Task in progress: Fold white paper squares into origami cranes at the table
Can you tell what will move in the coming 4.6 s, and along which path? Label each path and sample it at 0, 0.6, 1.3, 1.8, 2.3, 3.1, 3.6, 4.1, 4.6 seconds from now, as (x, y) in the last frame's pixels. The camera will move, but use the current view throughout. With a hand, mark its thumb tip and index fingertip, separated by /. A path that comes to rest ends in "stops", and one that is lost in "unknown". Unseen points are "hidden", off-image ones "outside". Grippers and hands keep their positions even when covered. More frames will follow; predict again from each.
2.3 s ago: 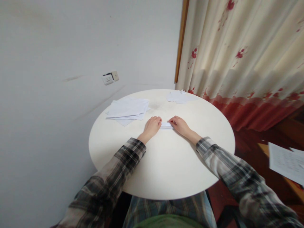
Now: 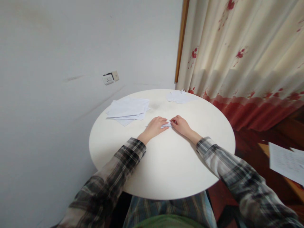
folded white origami paper: (167, 125) (166, 123) (170, 119) (168, 117) (169, 123) stops
left hand: (168, 128)/(168, 124) (163, 124)/(167, 123) (165, 121)/(170, 119) (165, 119)/(165, 118) (168, 119)/(167, 123) (167, 120)/(167, 120) stops
right hand: (172, 122)/(170, 122) (170, 121)/(171, 125) (169, 122)/(167, 115) (170, 119)/(171, 123) (170, 119)/(173, 123) (168, 121)/(171, 123) stops

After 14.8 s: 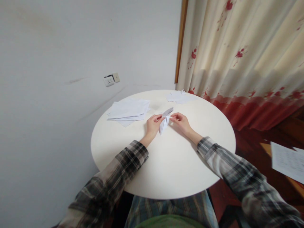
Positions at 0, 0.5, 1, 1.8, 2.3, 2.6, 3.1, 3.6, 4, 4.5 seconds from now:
left hand: (164, 118)/(164, 116) (166, 120)/(169, 118) (162, 120)/(166, 114) (166, 120)/(164, 124) (164, 119)/(163, 124) (165, 119)/(163, 124) (164, 121)/(164, 124) (166, 119)/(165, 124) (168, 121)/(165, 123) (169, 121)/(166, 125)
right hand: (170, 119)/(171, 117) (172, 119)/(170, 118) (172, 118)/(173, 117) (170, 121)/(173, 119) (170, 123)/(172, 119) (169, 123)/(171, 119) (169, 121)/(172, 120) (170, 120)/(172, 117) (169, 121)/(171, 121) (168, 126)/(170, 125)

